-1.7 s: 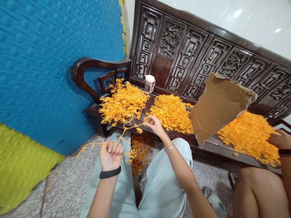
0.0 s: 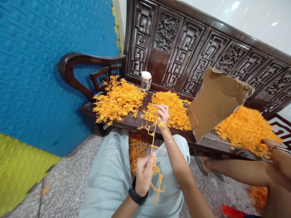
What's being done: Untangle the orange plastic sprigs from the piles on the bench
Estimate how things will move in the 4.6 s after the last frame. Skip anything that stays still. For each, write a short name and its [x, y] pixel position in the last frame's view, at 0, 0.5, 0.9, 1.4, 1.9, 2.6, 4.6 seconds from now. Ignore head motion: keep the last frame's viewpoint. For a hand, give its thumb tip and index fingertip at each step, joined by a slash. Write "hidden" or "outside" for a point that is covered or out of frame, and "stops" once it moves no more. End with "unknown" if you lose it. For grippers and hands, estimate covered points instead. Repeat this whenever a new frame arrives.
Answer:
orange plastic branching sprig: [152, 149] [150, 146] [135, 143] [121, 141] [112, 140] [110, 141] [157, 167]
left hand: [153, 153]/[148, 170] [150, 149]/[146, 166] [134, 148]/[134, 165] [115, 144]/[119, 161] [100, 142]/[107, 161] [104, 139]/[108, 155] [140, 160]/[139, 184]
right hand: [160, 113]/[154, 117] [156, 110]/[150, 113] [148, 115]/[146, 110] [142, 124]/[140, 126] [141, 122]/[129, 135] [129, 136]/[125, 132] [166, 107]/[165, 106]

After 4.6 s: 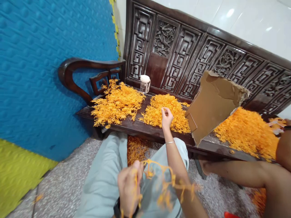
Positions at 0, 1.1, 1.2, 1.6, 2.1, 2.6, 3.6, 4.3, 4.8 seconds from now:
orange plastic branching sprig: [152, 173] [103, 143] [103, 143] [105, 143] [108, 144] [124, 143] [147, 157] [122, 153] [117, 149]
left hand: [135, 165]/[134, 190] [99, 147]/[94, 161] [100, 147]/[95, 160] [100, 147]/[95, 160] [104, 146]/[98, 159] [117, 145]/[110, 157] [143, 157]/[136, 175] [128, 150]/[125, 163] [124, 144]/[121, 153]
right hand: [164, 110]/[163, 109] [130, 133]/[126, 132] [126, 139]/[123, 128] [131, 144]/[125, 130] [126, 141]/[122, 137] [147, 119]/[146, 119] [176, 111]/[175, 111] [161, 107]/[162, 102] [127, 138]/[130, 140]

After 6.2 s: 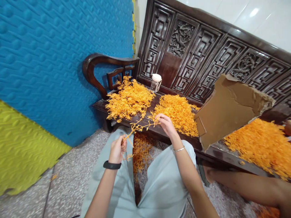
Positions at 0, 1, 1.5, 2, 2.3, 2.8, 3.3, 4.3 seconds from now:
orange plastic branching sprig: [134, 130] [159, 140] [159, 144] [163, 146] [162, 147] [138, 140] [137, 139] [126, 136]
left hand: [126, 134]/[122, 146] [155, 144]/[150, 157] [156, 148]/[153, 164] [161, 149]/[155, 164] [160, 153]/[155, 171] [136, 139]/[135, 154] [126, 136]/[135, 134] [112, 133]/[122, 123]
right hand: [158, 119]/[156, 120] [173, 112]/[173, 112] [173, 112]/[173, 113] [175, 112]/[175, 113] [177, 110]/[177, 111] [172, 107]/[171, 106] [174, 107]/[176, 102] [145, 134]/[143, 134]

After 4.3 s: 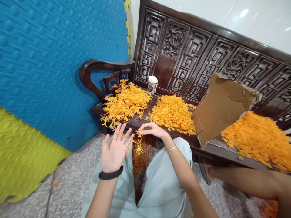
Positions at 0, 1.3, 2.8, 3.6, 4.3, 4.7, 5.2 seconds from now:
orange plastic branching sprig: [123, 136] [122, 139] [121, 137] [119, 141] [125, 138] [121, 137] [118, 133]
left hand: [110, 134]/[119, 125] [117, 138]/[114, 143] [108, 138]/[114, 130] [118, 140]/[111, 147] [118, 137]/[124, 129] [115, 137]/[120, 128] [117, 137]/[117, 128]
right hand: [141, 134]/[140, 134] [183, 110]/[183, 110] [137, 142]/[137, 144] [177, 107]/[176, 107] [172, 110]/[171, 109] [137, 141]/[139, 136] [130, 147]/[124, 143]

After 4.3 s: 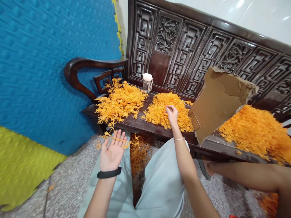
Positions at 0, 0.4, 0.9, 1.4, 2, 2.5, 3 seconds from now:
orange plastic branching sprig: [118, 139] [113, 139] [110, 135] [111, 139] [110, 139] [123, 136] [112, 139]
left hand: [110, 139]/[116, 131] [107, 139]/[113, 129] [110, 139]/[110, 130] [110, 139]/[110, 132] [109, 135]/[111, 132] [122, 136]/[123, 133] [108, 134]/[115, 133]
right hand: [167, 108]/[166, 107] [130, 142]/[133, 137] [123, 150]/[115, 146] [121, 145]/[118, 142] [120, 143]/[126, 142] [149, 116]/[149, 120] [175, 104]/[177, 105]

